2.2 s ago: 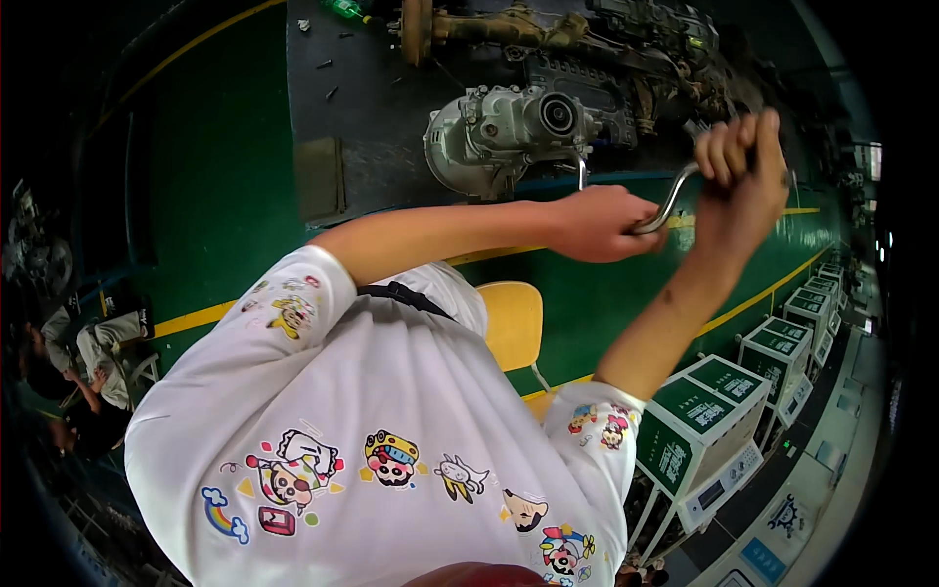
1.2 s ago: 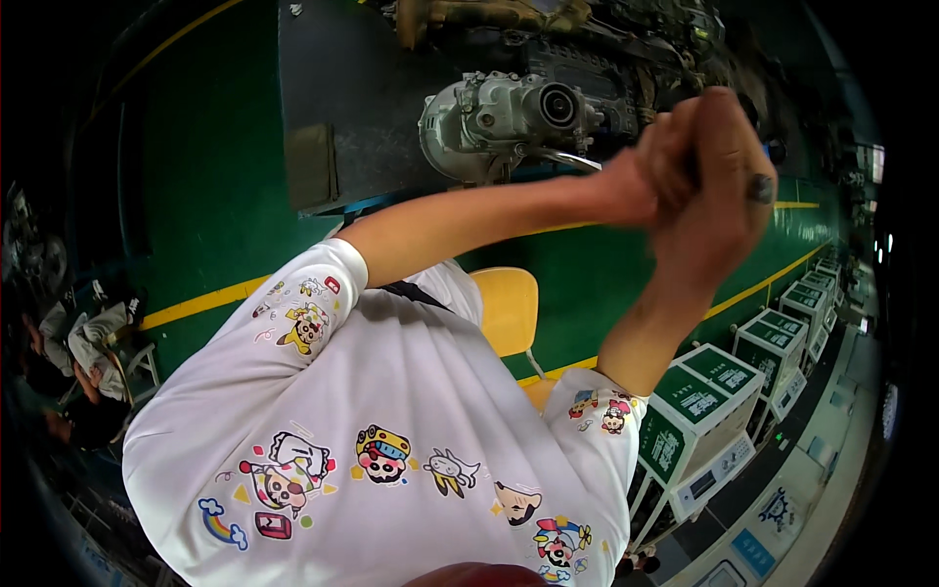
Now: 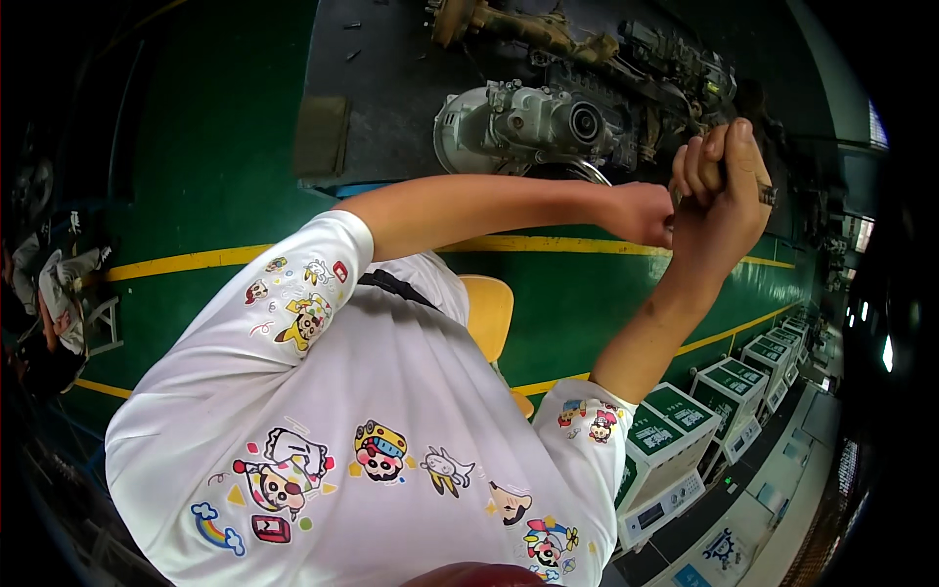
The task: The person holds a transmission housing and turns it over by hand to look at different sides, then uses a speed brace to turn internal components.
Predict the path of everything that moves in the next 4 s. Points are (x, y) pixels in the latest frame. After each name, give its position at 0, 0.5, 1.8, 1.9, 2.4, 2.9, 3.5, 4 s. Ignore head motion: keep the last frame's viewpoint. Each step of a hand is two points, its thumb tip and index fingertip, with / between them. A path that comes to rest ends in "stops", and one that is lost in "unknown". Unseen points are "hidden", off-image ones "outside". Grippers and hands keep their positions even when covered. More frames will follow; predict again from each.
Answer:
chrome speed brace: (599, 176) (663, 238) (617, 54) (591, 44) outside (604, 16) outside outside
left hand: (678, 247)/(673, 233) (662, 259)/(662, 242) (537, 162)/(499, 96) stops
right hand: (747, 123)/(720, 156) (789, 165)/(758, 180) unknown

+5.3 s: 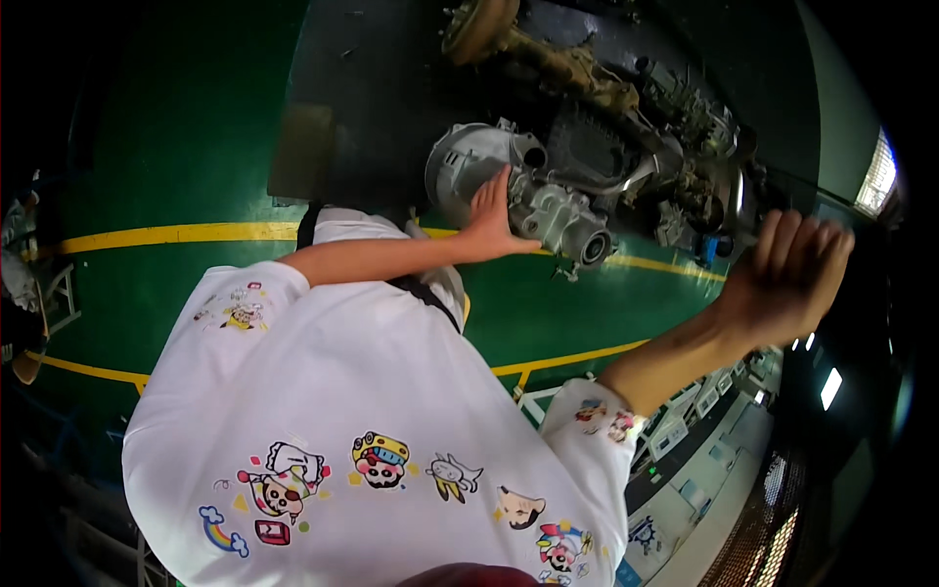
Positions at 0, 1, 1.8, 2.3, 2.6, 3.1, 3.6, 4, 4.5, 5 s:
chrome speed brace: (678, 166) (682, 225) (697, 245) (638, 237) (680, 315) (736, 236) (699, 310) (740, 224) (731, 245) (709, 300)
left hand: (538, 245)/(506, 164) (663, 241)/(677, 207) (685, 244)/(706, 222) (699, 297)/(713, 282) (656, 321)/(678, 311) (730, 216)/(741, 189) (668, 320)/(689, 300) (723, 217)/(736, 185) (689, 255)/(711, 232) (678, 312)/(702, 292)
right hand: (847, 240)/(821, 235) (847, 276)/(817, 275) (830, 289)/(801, 305) (833, 299)/(794, 314) (824, 284)/(801, 299) (815, 339)/(778, 351) (828, 260)/(809, 266) (819, 321)/(782, 332) (822, 260)/(798, 273) (819, 229)/(799, 244)

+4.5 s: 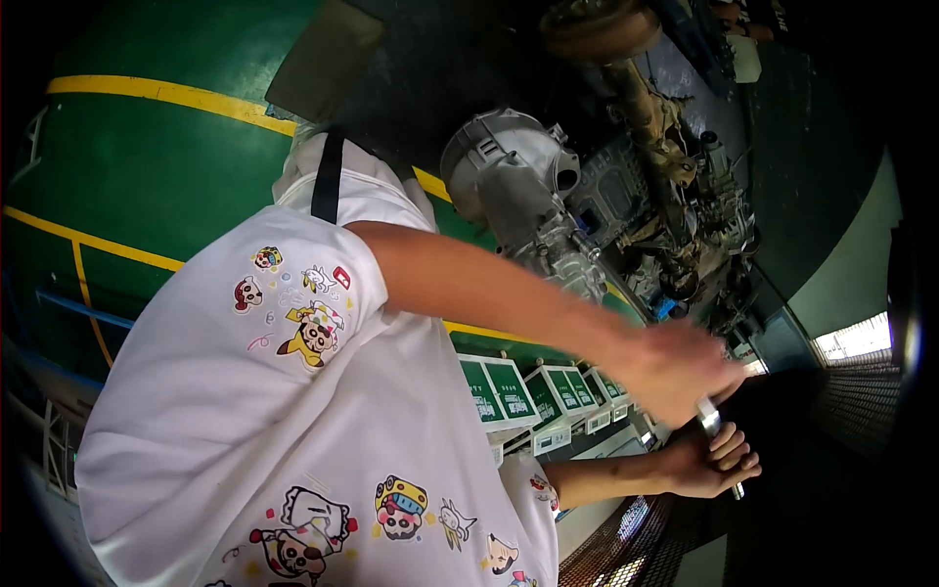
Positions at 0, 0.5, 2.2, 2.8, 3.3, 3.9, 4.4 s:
chrome speed brace: (706, 411) (663, 434) (693, 461) (682, 348) (681, 352) (695, 382) (745, 364)
left hand: (671, 405)/(699, 390) (634, 427)/(660, 418) (695, 438)/(704, 435) (639, 340)/(679, 346) (554, 285)/(587, 211) (538, 277)/(574, 199) (535, 268)/(568, 192)
right hand: (759, 466)/(737, 464) (773, 443)/(753, 444) (687, 564)/(671, 540) (722, 520)/(705, 501) (755, 487)/(756, 458) (750, 481)/(745, 457) (781, 451)/(785, 431)

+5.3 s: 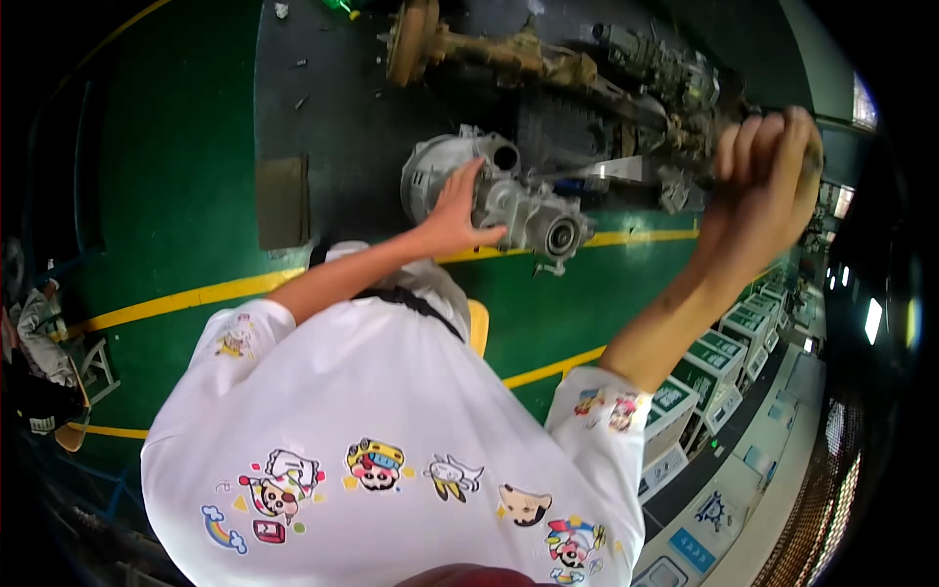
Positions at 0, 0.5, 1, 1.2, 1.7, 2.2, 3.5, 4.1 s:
chrome speed brace: (631, 169) (634, 141) (633, 88) (628, 256) (662, 246) (689, 251) (682, 136) (680, 248)
left hand: (501, 233)/(481, 159) (501, 233)/(480, 158) (503, 231)/(483, 155) (505, 234)/(483, 160) (505, 233)/(484, 160) (648, 282)/(679, 203) (668, 123)/(671, 108) (673, 265)/(675, 250)
right hand: (805, 137)/(785, 113) (801, 125)/(783, 104) (825, 120)/(794, 96) (829, 133)/(796, 107) (824, 158)/(804, 148) (827, 199)/(787, 204) (787, 183)/(765, 203) (796, 153)/(776, 174)

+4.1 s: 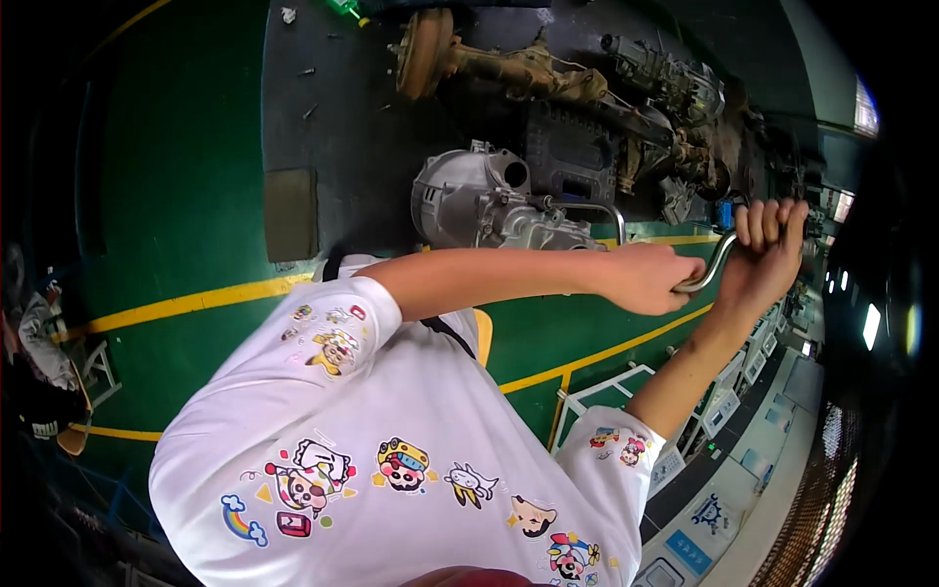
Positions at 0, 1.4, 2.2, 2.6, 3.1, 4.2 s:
chrome speed brace: (687, 286) (695, 225) (688, 321) (712, 239) (711, 175) (719, 345)
left hand: (679, 299)/(681, 284) (506, 186)/(510, 164) (673, 341)/(672, 327) (669, 234)/(690, 168) (521, 219)/(518, 190) (520, 216)/(521, 193)
right hand: (806, 204)/(784, 223) (815, 346)/(787, 332) (815, 278)/(793, 282) (803, 145)/(780, 157) (811, 182)/(793, 199) (804, 270)/(774, 279)

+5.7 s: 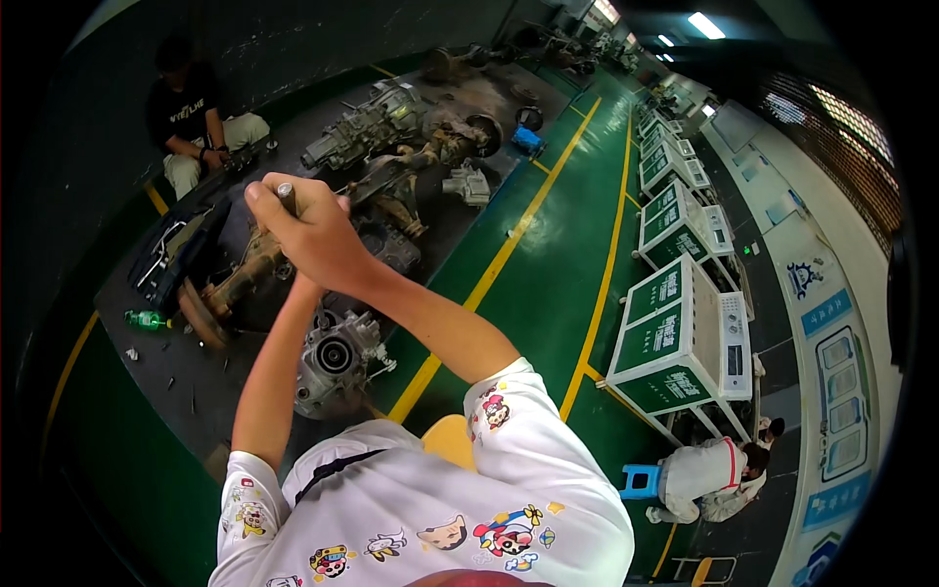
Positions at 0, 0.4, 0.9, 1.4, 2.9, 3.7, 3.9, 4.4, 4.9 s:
chrome speed brace: (286, 195) (325, 235) (365, 227) hidden (326, 208) (348, 315) (327, 329) (310, 338) (315, 379)
left hand: (347, 205)/(340, 209) (332, 250)/(323, 244) (419, 252)/(419, 225) (386, 218)/(383, 206) (318, 266)/(301, 222) (263, 413)/(266, 405) (277, 420)/(281, 412) (320, 433)/(326, 425) (326, 447)/(332, 439)
right hand: (252, 190)/(269, 227) (371, 144)/(378, 177) (298, 137)/(313, 170) (274, 160)/(288, 193) (431, 121)/(425, 156) (453, 288)/(431, 301) (410, 324)/(403, 328) (413, 322)/(396, 351) (376, 334)/(365, 308)

